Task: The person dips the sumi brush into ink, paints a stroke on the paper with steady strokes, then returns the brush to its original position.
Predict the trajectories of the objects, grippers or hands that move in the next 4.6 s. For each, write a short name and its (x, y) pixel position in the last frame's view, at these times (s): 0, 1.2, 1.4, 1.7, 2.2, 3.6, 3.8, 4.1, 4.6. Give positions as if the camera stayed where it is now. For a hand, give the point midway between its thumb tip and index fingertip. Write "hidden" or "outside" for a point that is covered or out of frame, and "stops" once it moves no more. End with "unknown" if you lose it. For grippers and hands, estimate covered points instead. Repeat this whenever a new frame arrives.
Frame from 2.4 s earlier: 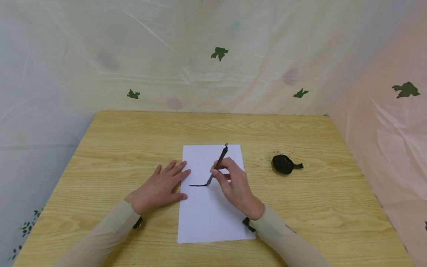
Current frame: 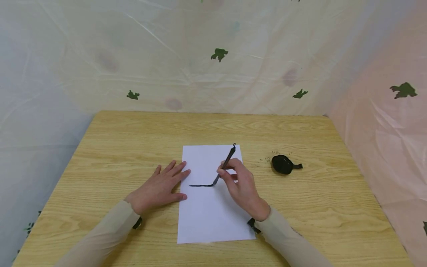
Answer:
black sumi brush: (225, 165) (229, 166) (229, 166) (231, 166) (233, 166) (239, 165) (240, 165) stops
right hand: (220, 170) (224, 170) (224, 170) (226, 170) (229, 170) (234, 169) (235, 169) stops

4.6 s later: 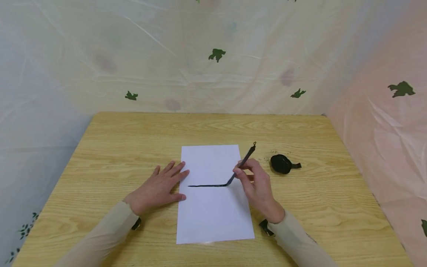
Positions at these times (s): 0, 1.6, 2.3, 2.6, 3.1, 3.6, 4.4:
black sumi brush: (242, 165) (249, 164) (252, 163) (253, 163) (256, 163) (257, 163) (260, 163)
right hand: (236, 168) (244, 168) (247, 167) (249, 167) (251, 166) (252, 166) (256, 165)

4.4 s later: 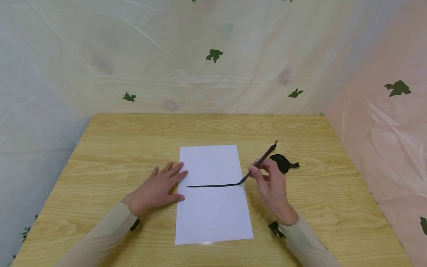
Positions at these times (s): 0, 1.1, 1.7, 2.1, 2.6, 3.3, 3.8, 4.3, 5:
black sumi brush: (258, 163) (264, 163) (273, 161) (281, 161) (299, 161) (325, 156) (333, 153) (320, 158) (307, 170)
right hand: (254, 166) (260, 164) (267, 162) (275, 162) (294, 161) (317, 156) (324, 153) (315, 156) (303, 166)

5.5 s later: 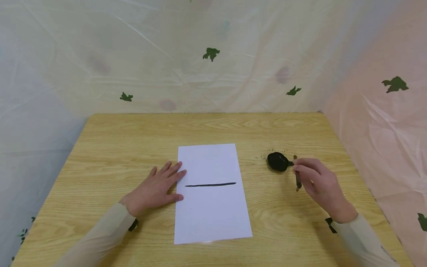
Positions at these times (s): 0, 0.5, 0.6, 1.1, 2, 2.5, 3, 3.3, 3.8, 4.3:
black sumi brush: (297, 173) (289, 179) (288, 181) (287, 184) (289, 183) (291, 184) (296, 183) stops
right hand: (296, 170) (291, 179) (291, 180) (290, 185) (295, 186) (296, 188) (301, 188) (301, 188) (305, 182) unknown

